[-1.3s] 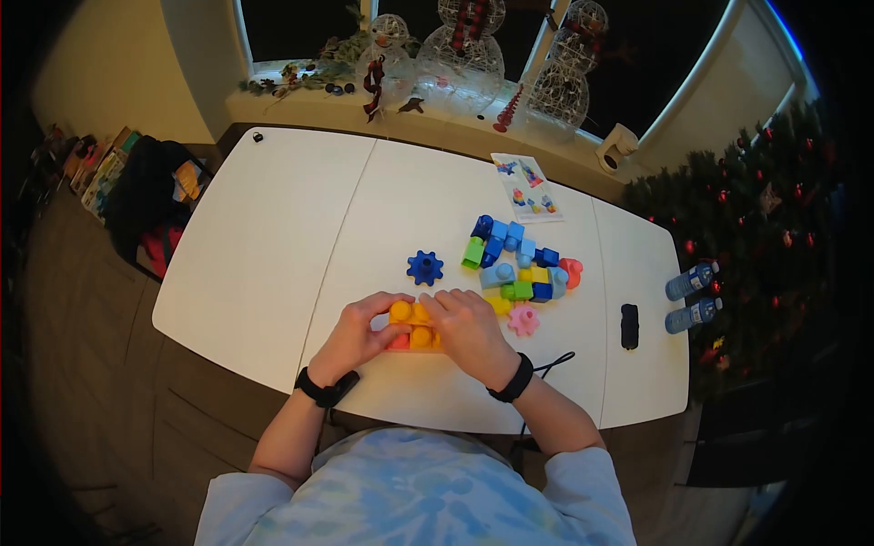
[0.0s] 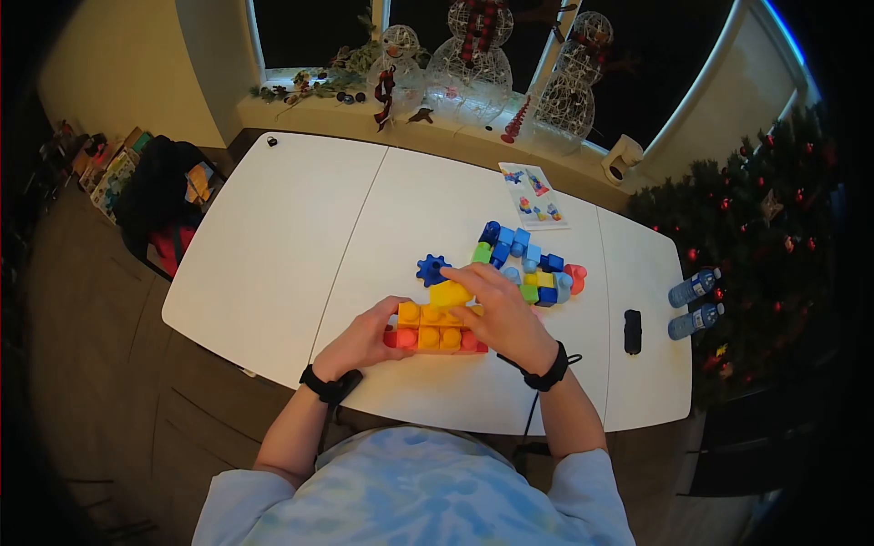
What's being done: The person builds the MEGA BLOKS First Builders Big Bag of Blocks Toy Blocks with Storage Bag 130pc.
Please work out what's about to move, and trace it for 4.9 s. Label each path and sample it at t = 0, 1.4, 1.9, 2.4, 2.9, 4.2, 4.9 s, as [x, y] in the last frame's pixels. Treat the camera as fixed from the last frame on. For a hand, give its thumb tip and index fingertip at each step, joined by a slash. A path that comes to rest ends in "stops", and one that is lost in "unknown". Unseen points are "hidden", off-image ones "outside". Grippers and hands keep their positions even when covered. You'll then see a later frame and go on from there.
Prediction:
long orange block: [432, 315] [449, 314] stops
yellow block: [449, 293] [406, 308] stops
dark blue block: [500, 255] hidden [497, 259] [500, 259] [437, 299] [432, 306] [432, 306]
dark blue block: [548, 296] [548, 296] [548, 296] [548, 296] [548, 296] [544, 297] [529, 289]
left hand: [412, 348]/[412, 303] [411, 349]/[408, 310] [410, 330]/[408, 284] [411, 321]/[411, 290] [412, 319]/[413, 292] [423, 320]/[422, 288] [424, 322]/[423, 289]
right hand: [456, 306]/[449, 270] [495, 267]/[491, 245] [514, 251]/[497, 246] [515, 252]/[502, 246] [441, 314]/[445, 283] [546, 303]/[545, 287] [538, 298]/[535, 275]

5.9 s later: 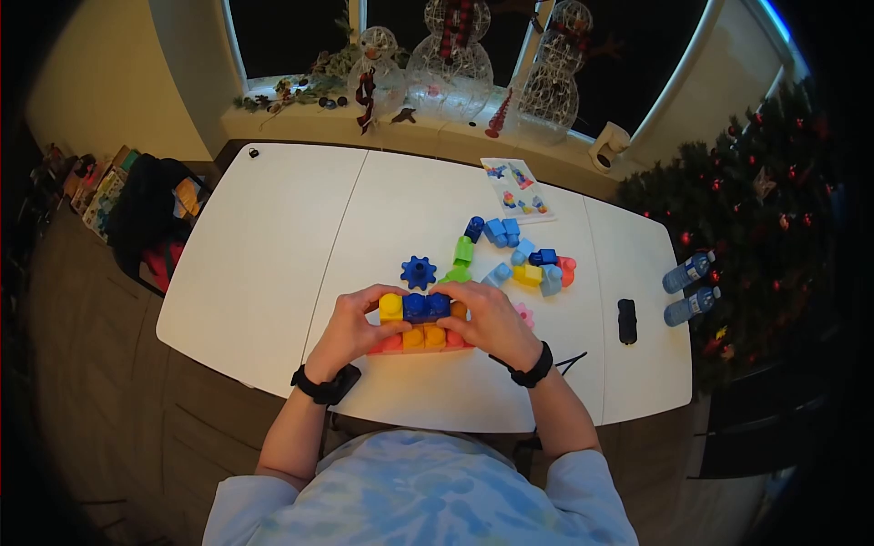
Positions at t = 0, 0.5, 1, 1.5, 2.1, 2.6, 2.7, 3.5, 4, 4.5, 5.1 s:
yellow block: [527, 274] [527, 274] [518, 260] [460, 304] [461, 313] stops
green block: [456, 274] [456, 274] [456, 274] [456, 274] [456, 274] [450, 283] [456, 275] [383, 307] stops
dark blue block: [474, 228] [474, 228] [474, 228] [474, 228] [474, 228] [474, 228] [474, 228] [474, 228] [474, 228] [472, 221] [419, 295]
right hand: [440, 317]/[435, 286] [525, 257]/[521, 238] [523, 271]/[522, 246] [462, 317]/[456, 284] [472, 319]/[457, 275] [466, 282]/[446, 266] [469, 279]/[452, 260] [393, 318]/[404, 288] [468, 218]/[470, 195] [474, 217]/[473, 206] [427, 303]/[412, 278]

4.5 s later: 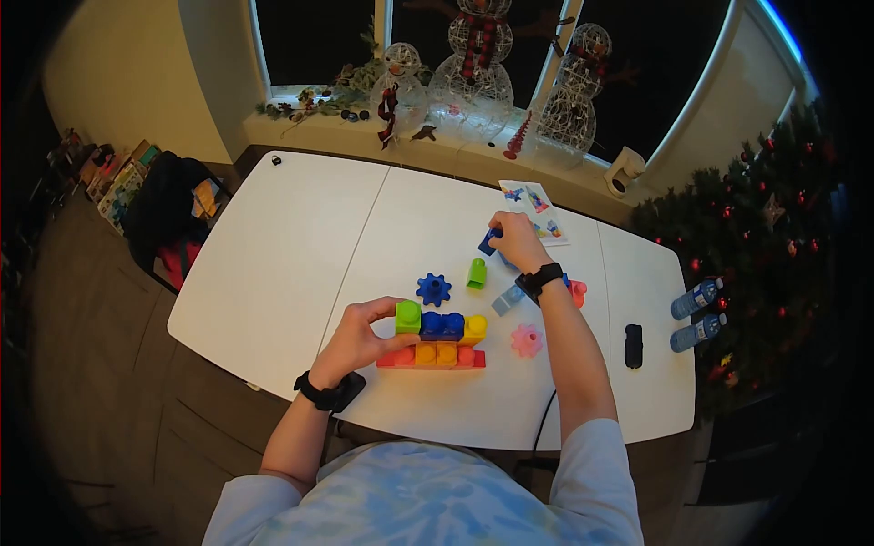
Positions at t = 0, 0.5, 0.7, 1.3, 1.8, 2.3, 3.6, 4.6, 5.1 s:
dark blue block: [489, 242] [436, 311] [433, 318] stops
dark blue block: [556, 281] [556, 281] [556, 281] [556, 281] [548, 279] [548, 279] [457, 317] stops
green block: [477, 274] [477, 274] [477, 274] [477, 274] [477, 274] [477, 274] [477, 274] [486, 312] [482, 320]
right hand: [490, 239]/[490, 227] [444, 319]/[431, 294] [437, 326]/[423, 301] [471, 285]/[463, 261] [549, 281]/[551, 267] [555, 277]/[549, 269] [486, 274]/[485, 247] [488, 323]/[482, 282] [478, 329]/[474, 302]

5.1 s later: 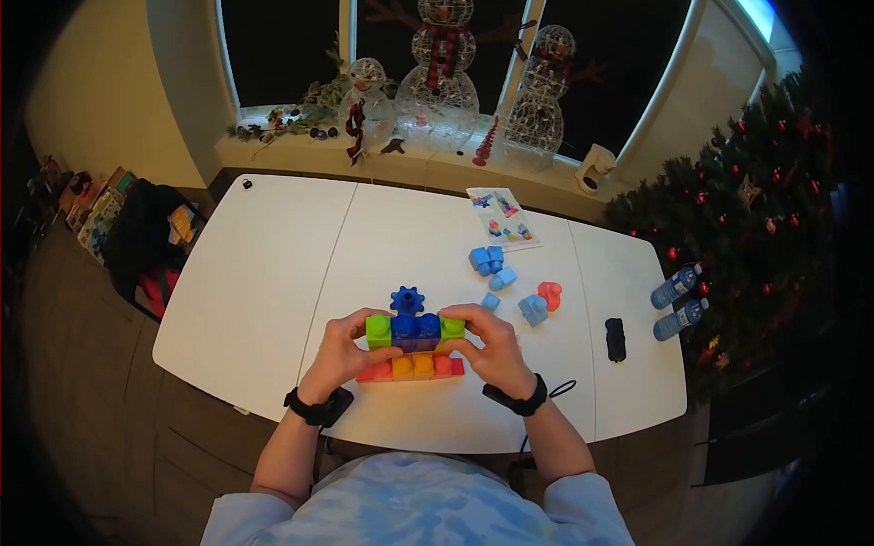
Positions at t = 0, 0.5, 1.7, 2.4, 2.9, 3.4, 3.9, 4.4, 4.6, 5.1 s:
red and orange block base: [411, 369] [398, 367] [388, 320] [396, 318] stops
dark blue block: [404, 345] [383, 344] [373, 287] [387, 287] stops
dark blue block: [426, 344] [412, 344] [395, 285] [407, 286] stops
green block: [378, 330] [355, 329] [347, 273] [363, 267] stops
dark blue block: [404, 328] [381, 326] [371, 267] [386, 264] [386, 264] [386, 264] [386, 264] [386, 264] hidden hidden
dark blue block: [429, 326] [407, 324] [394, 266] [408, 263] stops
green block: [452, 328] [433, 325] [418, 268] [429, 269] stops
dark blue gear piece: [407, 300] [407, 300] [474, 327] [489, 329] stops
medium blue block: [494, 258] [494, 258] [494, 258] [494, 258] [485, 285] [474, 314] [461, 345] [395, 234] [383, 241] [385, 252]
medium blue block: [479, 259] [479, 259] [479, 259] [479, 259] [470, 261] [436, 360] [430, 366] [464, 356] stops
left hand: [400, 349]/[393, 314] [383, 351]/[374, 316] [373, 296]/[367, 274] [365, 301]/[355, 260] [367, 300]/[359, 260] [376, 286]/[366, 247] [388, 281]/[380, 248] [387, 281]/[379, 253] stops
right hand: [451, 337]/[444, 311] [427, 342]/[424, 297] [482, 329]/[472, 317] [522, 262]/[523, 237] [470, 268]/[471, 252] [441, 367]/[432, 343] [439, 371]/[433, 344] [379, 237]/[398, 220] [363, 249]/[395, 237] [412, 240]/[435, 242]

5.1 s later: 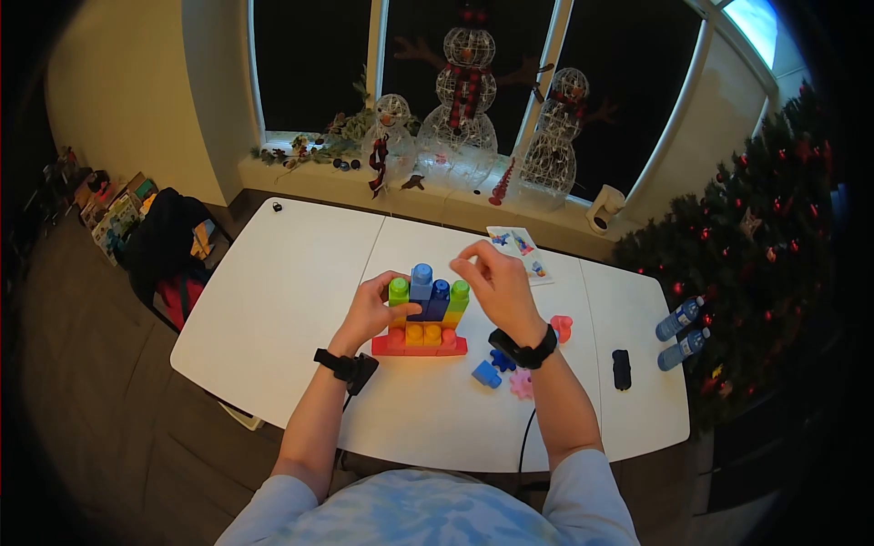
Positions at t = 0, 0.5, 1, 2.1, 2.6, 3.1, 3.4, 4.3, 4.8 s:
medium blue block: [486, 374] [482, 374] [469, 270] [443, 281] [445, 289] stops
light blue wide rounded block: [529, 347] [529, 347] [529, 347] [529, 347] [529, 347] [529, 347] [529, 344] [433, 270] [434, 269]
left hand: [419, 306]/[411, 283] [419, 300]/[412, 277] [417, 300]/[411, 276] [419, 299]/[412, 277] [422, 299]/[412, 254] [434, 298]/[425, 248] stops
right hand: [448, 270]/[466, 273] [482, 385]/[485, 362] [456, 278]/[468, 263] [434, 295]/[448, 276] [534, 244]/[540, 221] [540, 340]/[545, 325] [529, 340]/[537, 333] [439, 264]/[431, 248] [524, 278]/[507, 261]

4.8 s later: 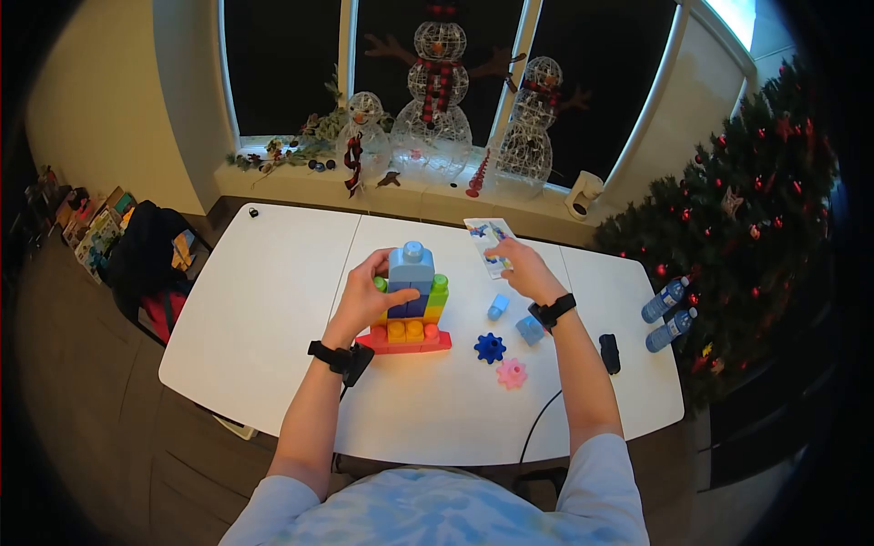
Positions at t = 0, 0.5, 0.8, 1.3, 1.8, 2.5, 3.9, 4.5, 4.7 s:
dark blue gear piece: [489, 348] [489, 348] [489, 348] [489, 348] [489, 348] [489, 348] [494, 351] [481, 361] [468, 368]
small light blue block: [498, 306] [484, 265] [412, 227] stops
light blue block with axle: [530, 329] [530, 329] [530, 329] [530, 329] [530, 329] [530, 329] [544, 318] [501, 341] [490, 349]
left hand: [416, 292]/[401, 250] [415, 294]/[403, 258] [416, 294]/[404, 259] [415, 294]/[403, 261] [415, 295]/[402, 260] [382, 319]/[382, 296] [485, 359]/[495, 339] [476, 373]/[485, 340] [463, 377]/[473, 345]
right hand: [504, 269]/[486, 253] [481, 274]/[483, 260] [409, 237]/[413, 213] [406, 250]/[415, 227] [410, 256]/[416, 224] [544, 320]/[546, 301] [540, 320]/[549, 306] [501, 354]/[501, 325] [491, 363]/[491, 331]

